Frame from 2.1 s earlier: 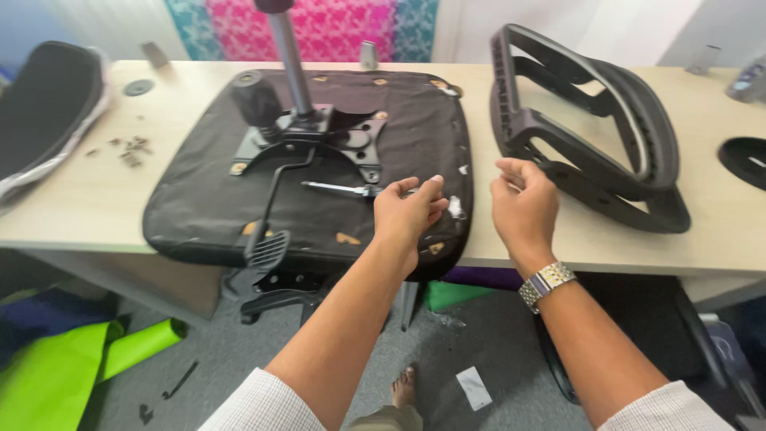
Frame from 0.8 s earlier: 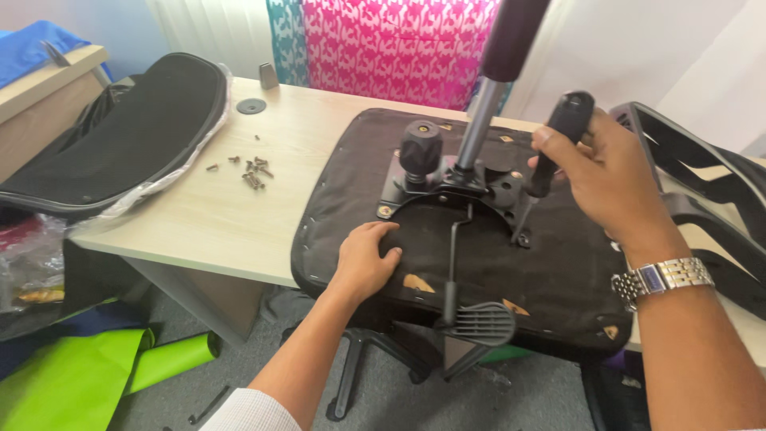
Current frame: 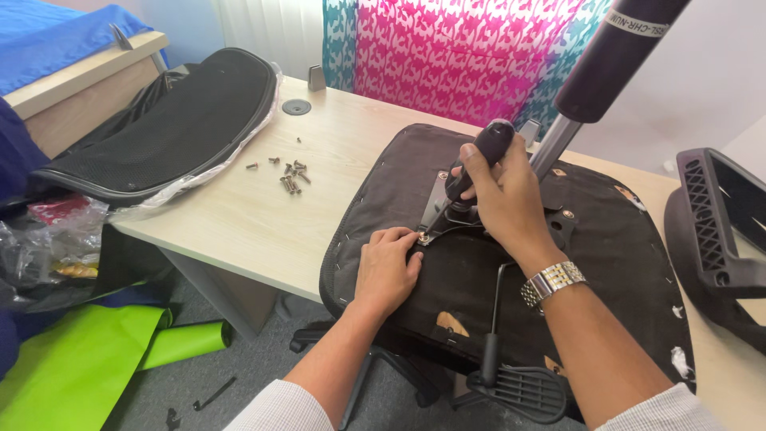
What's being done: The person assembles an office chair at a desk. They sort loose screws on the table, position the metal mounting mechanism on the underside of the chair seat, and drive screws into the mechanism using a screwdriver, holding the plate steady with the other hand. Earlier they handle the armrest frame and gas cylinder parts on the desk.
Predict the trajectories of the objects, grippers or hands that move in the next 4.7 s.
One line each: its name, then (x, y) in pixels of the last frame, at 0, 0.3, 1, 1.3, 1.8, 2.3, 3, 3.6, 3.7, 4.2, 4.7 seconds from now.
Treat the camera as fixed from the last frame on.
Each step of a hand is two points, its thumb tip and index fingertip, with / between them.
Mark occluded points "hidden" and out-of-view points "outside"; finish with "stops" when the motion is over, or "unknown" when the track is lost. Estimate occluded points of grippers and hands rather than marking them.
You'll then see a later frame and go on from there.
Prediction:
black-handled screwdriver: (467, 174) (462, 175) (448, 174) (440, 184) (434, 180) (431, 182) (451, 174) (435, 173) stops
left hand: (419, 255)/(416, 236) (419, 245)/(420, 235) (420, 241)/(418, 236) stops
right hand: (467, 147)/(477, 143) (461, 152)/(476, 138) (441, 125)/(449, 128) (442, 126)/(442, 154) (438, 114)/(439, 132) (438, 113)/(425, 133) (469, 92)/(464, 113) (443, 83)/(429, 117) (452, 77)/(434, 114) (435, 97)/(453, 106) (428, 112)/(437, 105)

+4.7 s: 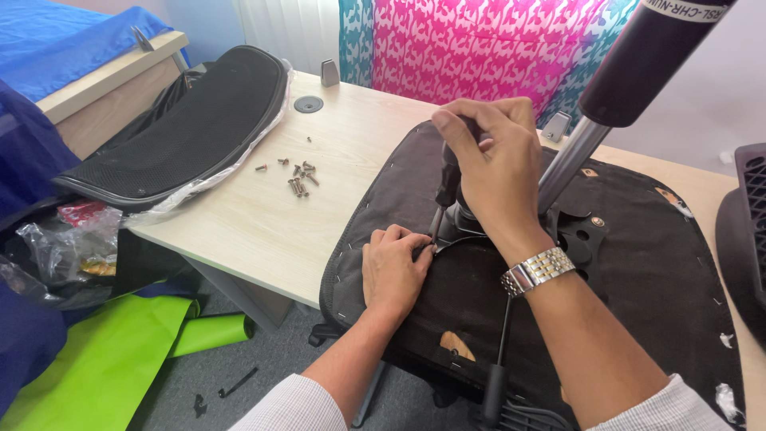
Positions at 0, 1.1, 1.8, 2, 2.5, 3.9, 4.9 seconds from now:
right hand: (436, 119)/(447, 110) (439, 131)/(439, 105) (444, 117)/(437, 109) (451, 120)/(448, 103) (449, 121)/(451, 97) (452, 121)/(466, 113) (447, 135)/(456, 113)

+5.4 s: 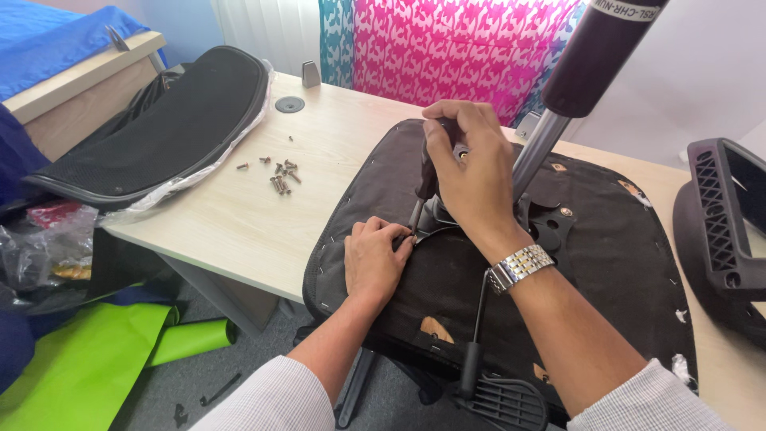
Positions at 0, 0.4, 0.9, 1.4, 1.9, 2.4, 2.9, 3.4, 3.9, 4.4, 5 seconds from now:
right hand: (433, 122)/(434, 111) (416, 141)/(440, 120) (422, 122)/(421, 104) (430, 123)/(426, 104) (449, 115)/(448, 98) (434, 88)/(449, 128) (456, 77)/(440, 119) (439, 79)/(453, 116) (424, 92)/(453, 112) (428, 115)/(434, 108) (426, 115)/(440, 111)

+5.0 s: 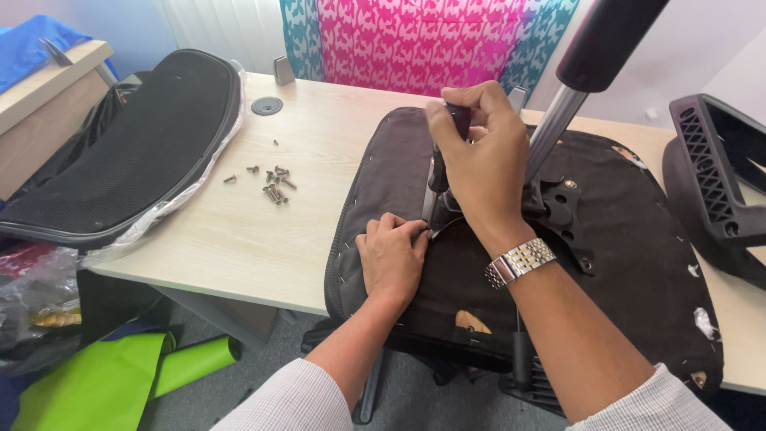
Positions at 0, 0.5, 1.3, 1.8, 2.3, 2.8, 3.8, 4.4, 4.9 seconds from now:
right hand: (432, 103)/(446, 98) (446, 113)/(438, 105) (423, 122)/(440, 102) (441, 115)/(451, 98) (443, 114)/(446, 95) (461, 108)/(462, 96) (465, 113)/(458, 99) (448, 116)/(448, 98) (435, 119)/(456, 104)

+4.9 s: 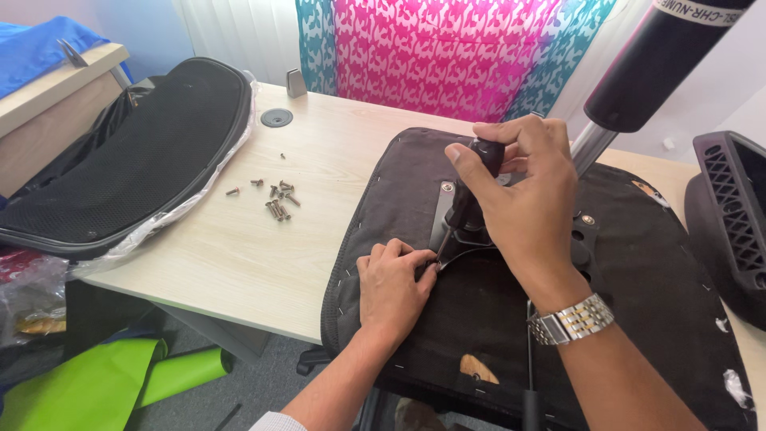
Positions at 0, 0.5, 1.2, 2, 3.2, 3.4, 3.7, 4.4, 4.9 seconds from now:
right hand: (455, 147)/(478, 133) (461, 144)/(471, 132) (475, 138)/(482, 120) (481, 143)/(495, 125) (492, 141)/(492, 135) (486, 137)/(493, 132) (488, 146)/(483, 138) (475, 149)/(495, 136) (472, 143)/(467, 130)

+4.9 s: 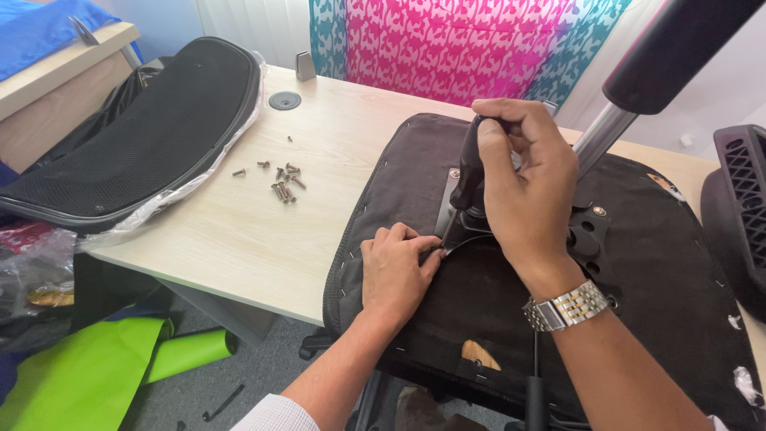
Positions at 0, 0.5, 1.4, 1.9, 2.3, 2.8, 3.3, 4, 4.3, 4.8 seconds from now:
right hand: (482, 120)/(478, 107) (477, 128)/(483, 114) (500, 129)/(503, 109) (495, 132)/(497, 116) (487, 128)/(493, 116) (480, 127)/(491, 110) (483, 122)/(489, 115) (503, 129)/(501, 113) (479, 131)/(495, 104) (490, 135)/(496, 108)

